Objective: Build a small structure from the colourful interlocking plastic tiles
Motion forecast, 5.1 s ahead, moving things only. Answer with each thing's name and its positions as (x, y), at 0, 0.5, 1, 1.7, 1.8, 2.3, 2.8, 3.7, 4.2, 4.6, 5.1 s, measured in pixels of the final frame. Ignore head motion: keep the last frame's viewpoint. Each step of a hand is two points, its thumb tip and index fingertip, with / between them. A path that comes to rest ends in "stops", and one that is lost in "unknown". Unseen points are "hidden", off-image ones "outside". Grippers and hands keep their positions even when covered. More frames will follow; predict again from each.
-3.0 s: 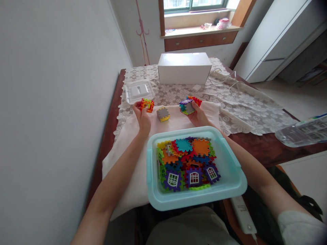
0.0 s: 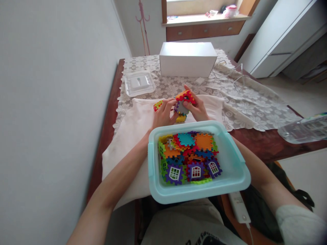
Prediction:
grey square tile: (183, 108) (181, 106) (178, 107) (179, 107) (179, 107) (178, 109) (186, 99) (183, 102) stops
purple window tile: (177, 106) (175, 104) (173, 103) (169, 103) (169, 102) (167, 102) (177, 88) (175, 93) (176, 92) stops
left hand: (175, 112)/(178, 102) (172, 110)/(178, 99) (172, 109)/(174, 101) (173, 103)/(173, 100) (173, 102)/(171, 99) (170, 100)/(166, 98) (175, 106)/(169, 97) (186, 115)/(180, 111) (183, 108)/(176, 112) stops
right hand: (182, 104)/(182, 85) (181, 103)/(183, 85) (180, 105)/(179, 88) (181, 103)/(180, 88) (182, 103)/(180, 87) (180, 108)/(181, 88) (189, 96)/(187, 91) (183, 100)/(180, 97) (182, 100)/(181, 95) (181, 99)/(181, 97) (183, 98)/(182, 92)

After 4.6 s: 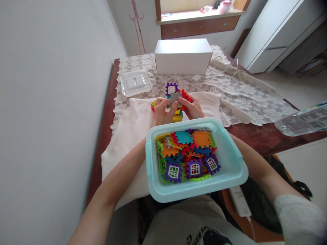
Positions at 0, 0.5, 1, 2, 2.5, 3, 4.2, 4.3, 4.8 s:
red, green and orange tile assembly: (153, 106) (153, 106) (153, 106) (153, 106) (153, 106) (160, 105) (164, 104) (164, 105) (171, 103)
red, orange and teal tile assembly: (181, 97) (182, 98) (184, 97) (186, 96) (187, 98) (186, 98) (191, 96) stops
grey square tile: (175, 99) (177, 99) (173, 95) (151, 100) hidden hidden (148, 102) stops
purple window tile: (172, 89) (172, 88) (172, 86) (179, 91) (180, 94) (178, 97) (180, 94) stops
left hand: (177, 103)/(171, 110) (178, 104)/(172, 111) (171, 101)/(171, 105) (147, 99)/(145, 105) (148, 104)/(146, 103) (162, 110)/(158, 98) (161, 106)/(162, 100) (161, 106)/(162, 99) (165, 106)/(165, 99)
right hand: (177, 97)/(177, 95) (179, 96)/(178, 90) (181, 96)/(178, 90) (184, 100)/(187, 91) (185, 99)/(188, 90) (185, 98)/(189, 90) (169, 117)/(165, 103) (169, 117)/(165, 102) unknown

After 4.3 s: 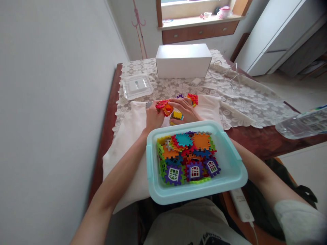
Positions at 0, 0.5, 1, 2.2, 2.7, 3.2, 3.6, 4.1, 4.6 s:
red, green and orange tile assembly: (165, 108) (171, 107) (173, 109) (172, 112) (166, 110) (163, 109) (162, 107) (154, 106) (159, 107)
orange square tile: hidden hidden hidden (170, 105) (166, 102) stops
red and orange window tile pair: hidden hidden hidden hidden (178, 106) (179, 103) (180, 104) (193, 99) (189, 159)
left hand: (162, 108)/(163, 102) (166, 108)/(167, 102) (168, 108)/(169, 98) (167, 104)/(165, 106) (159, 101)/(159, 102) (158, 99)/(160, 105) (161, 97)/(161, 106) (158, 95)/(157, 105) (160, 97)/(158, 101)

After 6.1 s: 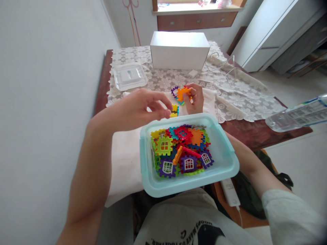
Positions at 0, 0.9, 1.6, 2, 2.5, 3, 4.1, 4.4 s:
orange square tile: (182, 93) (190, 86) (173, 101) (171, 102) stops
left hand: (164, 111)/(159, 105) (173, 114)/(169, 102) (171, 114)/(168, 101) (171, 111)/(167, 103) (172, 112)/(170, 105) (171, 110)/(171, 107) (171, 110)/(170, 106) (170, 109)/(167, 101)
right hand: (183, 94)/(183, 87) (194, 85)/(193, 89) (175, 99)/(173, 98) (172, 102)/(171, 98) (168, 103)/(169, 99) (168, 104)/(169, 101) (190, 87)/(190, 83) (188, 90)/(189, 92)

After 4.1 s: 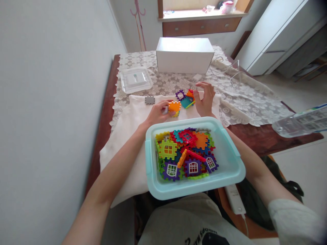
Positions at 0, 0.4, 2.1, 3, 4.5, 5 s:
red, orange and teal tile assembly: (187, 99) (188, 99) (178, 101) (176, 100) (180, 98) (180, 98)
purple window tile: (180, 95) (181, 95) (167, 103) hidden (169, 143) (167, 169)
lime green tile: (190, 105) (191, 104) (187, 104) (190, 102) (203, 105) (205, 133)
left hand: (176, 113)/(175, 109) (174, 112)/(172, 103) (169, 101)/(168, 107) unknown
right hand: (195, 90)/(194, 87) (192, 94)/(193, 95) (183, 106)/(180, 94) (187, 105)/(186, 103) (193, 90)/(198, 102) (190, 148)/(185, 150)

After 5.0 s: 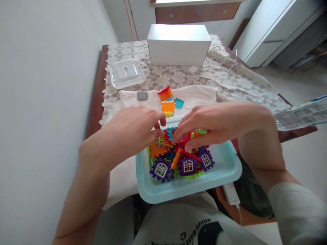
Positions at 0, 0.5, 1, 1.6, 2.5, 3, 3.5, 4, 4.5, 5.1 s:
orange square tile: hidden hidden hidden hidden (178, 100) (176, 100) (175, 101) (176, 101) (173, 104) (173, 105)
lime green tile: (199, 132) (192, 149) (192, 149) hidden hidden hidden hidden hidden hidden hidden
left hand: (156, 133)/(162, 135) (150, 135)/(157, 138) (159, 127)/(162, 124) (159, 89)/(156, 91) (171, 112)/(166, 103) (167, 108)/(165, 93) (167, 107)/(165, 96) (168, 107)/(164, 95) (167, 109)/(168, 93) (171, 116)/(168, 97)

